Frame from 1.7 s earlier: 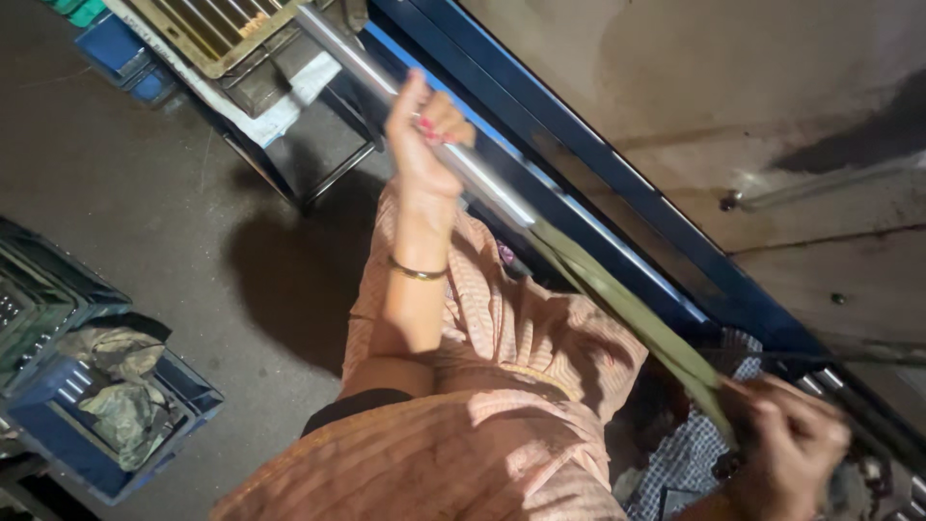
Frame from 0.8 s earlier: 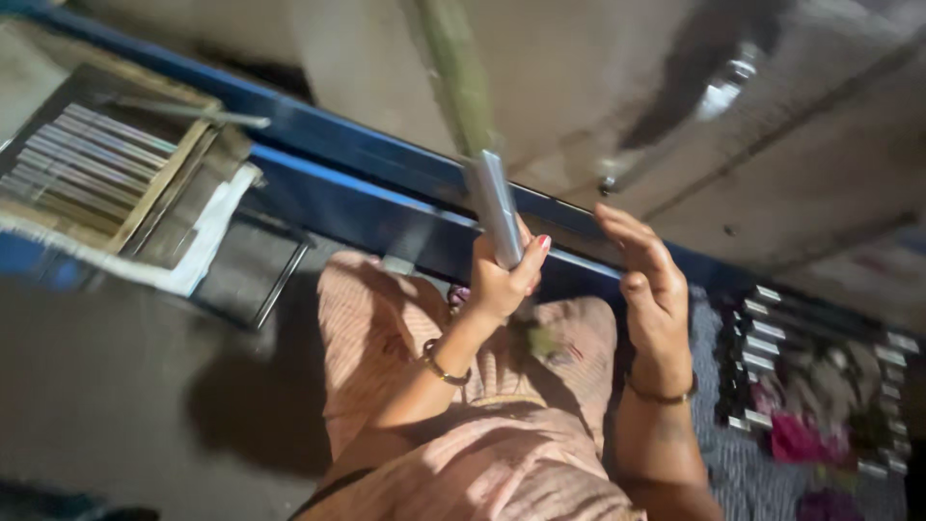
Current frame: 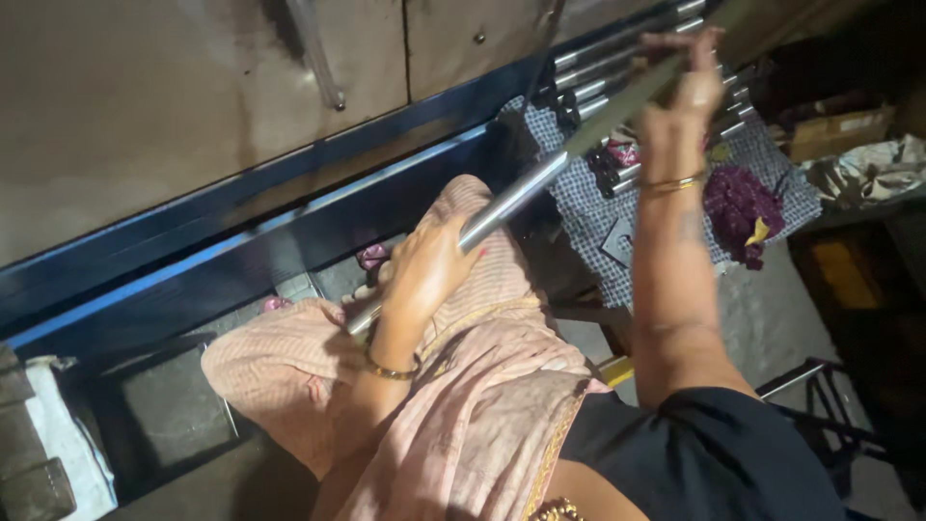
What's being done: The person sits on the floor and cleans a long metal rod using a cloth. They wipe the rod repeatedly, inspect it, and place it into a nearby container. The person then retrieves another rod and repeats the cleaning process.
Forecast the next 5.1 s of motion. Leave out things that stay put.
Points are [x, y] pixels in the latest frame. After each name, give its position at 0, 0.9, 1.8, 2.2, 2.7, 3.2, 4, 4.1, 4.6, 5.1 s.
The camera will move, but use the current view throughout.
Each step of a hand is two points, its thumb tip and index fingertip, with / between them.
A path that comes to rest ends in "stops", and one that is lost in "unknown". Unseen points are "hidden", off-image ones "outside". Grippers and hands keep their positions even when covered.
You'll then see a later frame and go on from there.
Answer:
shiny steel tube: [457, 242] [305, 252] [326, 341] [281, 355] [234, 401] [304, 380] [342, 341] [305, 331] [263, 309] [302, 305]
long olive-green cloth swab: [644, 90] [691, 222] [699, 208] stops
left hand: [479, 254]/[460, 233] [338, 252]/[305, 229] [331, 317]/[327, 293] [280, 338]/[280, 328] [230, 400]/[225, 396] [313, 385]/[302, 377] [361, 325]/[342, 300] [340, 304]/[323, 299] [190, 321]/[225, 317] [249, 278]/[274, 291]
right hand: [724, 40]/[682, 56] [719, 105]/[725, 115] [323, 396]/[291, 369] [323, 412]/[299, 391] [320, 404]/[293, 379] [342, 385]/[312, 350] [361, 392]/[303, 331] [363, 340]/[309, 271] [373, 305]/[334, 255] [362, 373]/[313, 310]

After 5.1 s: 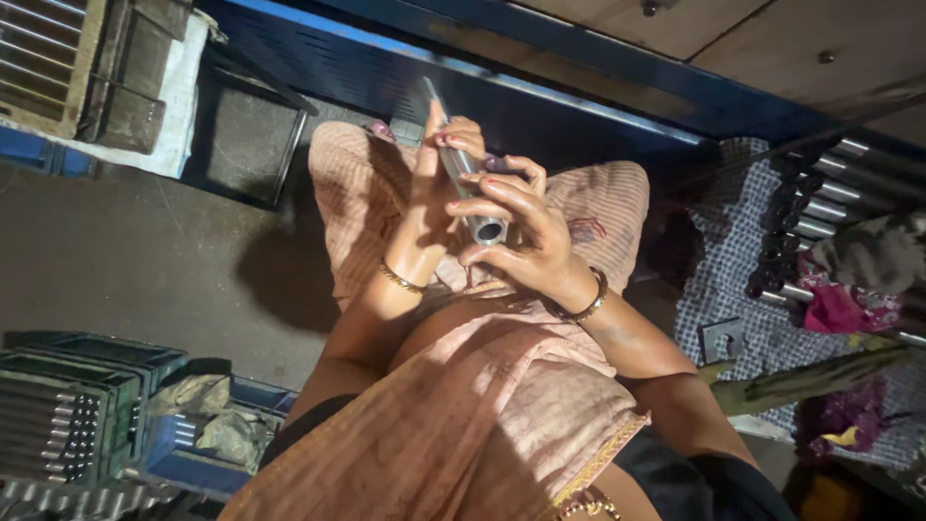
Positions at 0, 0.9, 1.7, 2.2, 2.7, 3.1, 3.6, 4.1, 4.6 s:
shiny steel tube: [459, 165] [461, 167] [481, 235] [525, 181] [785, 285] [868, 401] [846, 382] [710, 282] [551, 247]
flat metal snap gauge: [721, 342] [721, 342] [721, 342] [721, 342] [721, 342] [710, 344] [700, 368] [576, 213] [496, 194]
left hand: [429, 103]/[439, 132] [446, 127]/[452, 137] [467, 194]/[485, 188] [543, 188]/[542, 176] [741, 301]/[756, 291] [723, 366]/[760, 364] [753, 392]/[744, 392] [628, 175]/[623, 199] [509, 142]/[512, 174]
right hand: [462, 265]/[487, 182] [476, 235]/[534, 140] [447, 278]/[497, 185] [596, 205]/[572, 168] [740, 313]/[763, 291] [819, 402]/[830, 406] [804, 374]/[821, 385] [687, 294]/[697, 295] [539, 271]/[566, 254]

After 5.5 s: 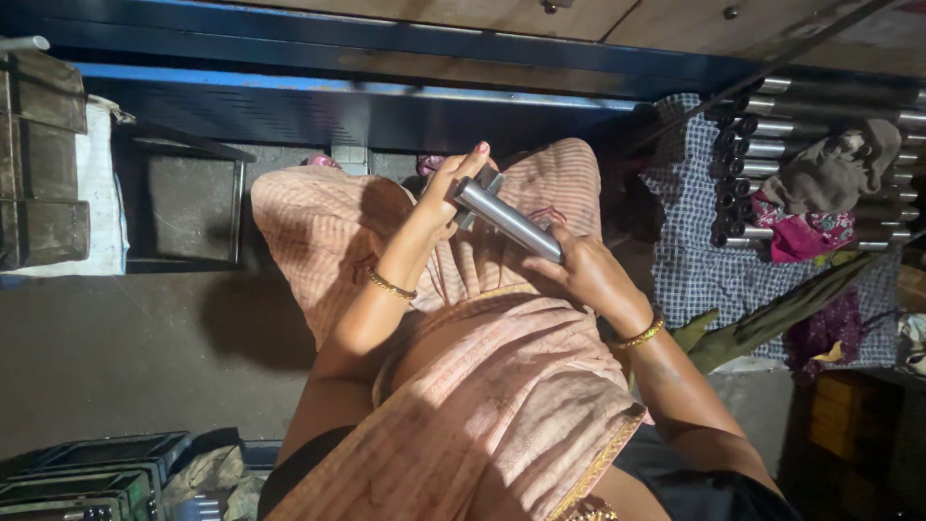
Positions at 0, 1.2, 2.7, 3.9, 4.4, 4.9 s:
shiny steel tube: [535, 239] [542, 238] [546, 224] [744, 272] [705, 238] [517, 213]
flat metal snap gauge: [477, 198] [483, 192] [493, 182] [710, 290] [722, 302] [722, 302]
left hand: [482, 144]/[493, 178] [492, 138]/[499, 169] [496, 135]/[504, 167] [680, 290]/[676, 285] [673, 186]/[675, 178] [463, 94]/[446, 83]
right hand: [527, 263]/[552, 244] [528, 263]/[538, 247] [531, 251]/[552, 227] [717, 299]/[717, 290] [675, 260]/[678, 247] [517, 255]/[510, 240]

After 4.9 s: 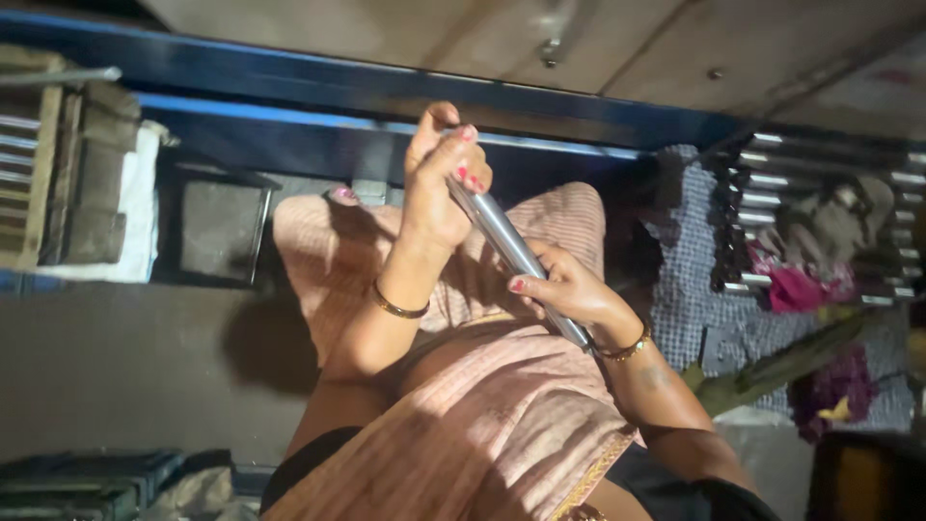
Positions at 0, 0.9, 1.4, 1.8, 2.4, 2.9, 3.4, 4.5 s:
shiny steel tube: [509, 243] [288, 222] [274, 222] [357, 222] [396, 251] [404, 247] [389, 254] [282, 214]
left hand: [462, 133]/[448, 124] [199, 189]/[238, 203] [121, 194]/[165, 207] [250, 156]/[274, 187] [388, 184]/[400, 206] [398, 183]/[412, 201] [403, 184]/[417, 196] [219, 167]/[230, 158]
right hand: [510, 284]/[504, 270] [402, 285]/[415, 249] [436, 263]/[433, 220] [405, 287]/[417, 233] [364, 321]/[362, 268] [374, 311]/[378, 261] [361, 318]/[355, 265] [374, 309]/[365, 273]

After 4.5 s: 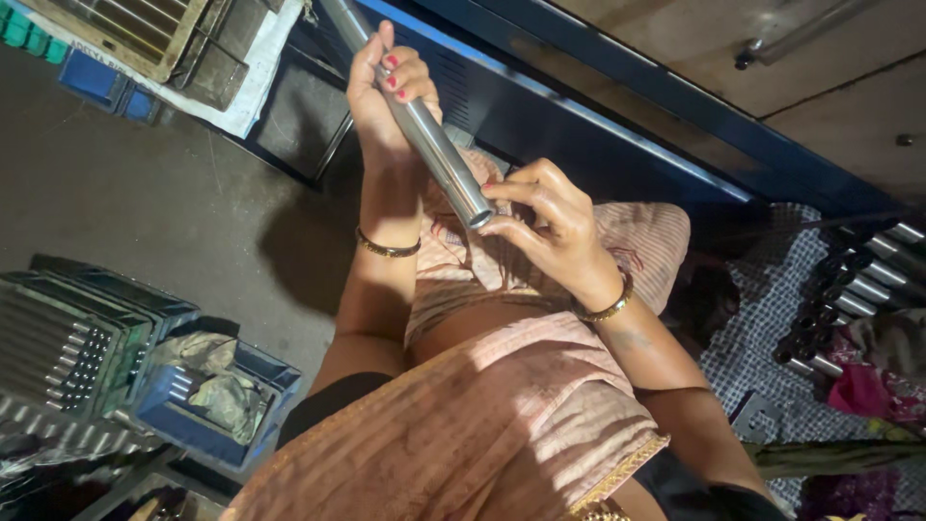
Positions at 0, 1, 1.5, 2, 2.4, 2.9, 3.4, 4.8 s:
shiny steel tube: [409, 110] [400, 119] [418, 107] [451, 73] [430, 71] [476, 76] [527, 83] [488, 82]
small yellow sandpaper piece: [845, 519] [845, 519] [845, 519] [845, 519] [845, 519] [846, 511] hidden [593, 182]
left hand: [374, 37]/[387, 33] [351, 50]/[365, 87] [371, 39]/[383, 77] outside/[413, 2] outside/[467, 25] [494, 5]/[478, 39] [516, 3]/[517, 48] [443, 14]/[451, 50]
right hand: [481, 230]/[491, 189] [491, 224]/[503, 184] [510, 228]/[520, 203] [525, 219]/[537, 178] [790, 293]/[800, 277] [835, 494]/outside [915, 470]/[904, 473] [578, 204]/[594, 190]

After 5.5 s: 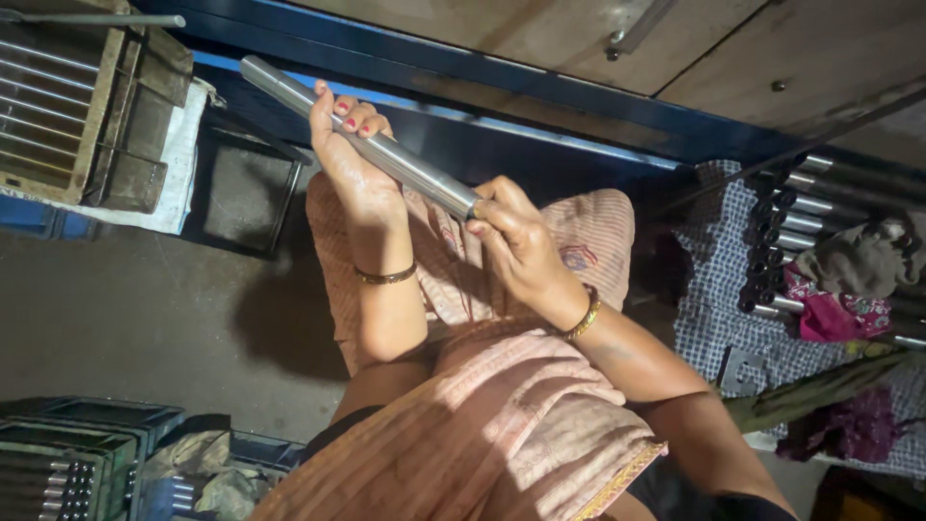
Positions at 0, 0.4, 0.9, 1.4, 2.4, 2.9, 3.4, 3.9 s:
shiny steel tube: [362, 139] [355, 135] [380, 128] [372, 133] [324, 132] [344, 131] [318, 131] [328, 130]
small yellow sandpaper piece: [475, 211] hidden hidden hidden [463, 222] [459, 225] [455, 227] hidden
left hand: [315, 88]/[323, 91] [318, 93]/[313, 78] [354, 88]/[342, 60] [342, 92]/[331, 64] [295, 94]/[286, 71] [305, 91]/[296, 67] [290, 93]/[279, 71] [297, 95]/[286, 69]
right hand: [465, 223]/[466, 206] [451, 241]/[482, 241] [465, 279]/[462, 226] [463, 271]/[466, 242] [457, 257]/[454, 220] [452, 255]/[452, 227] [464, 243]/[451, 218] [463, 237]/[458, 234]

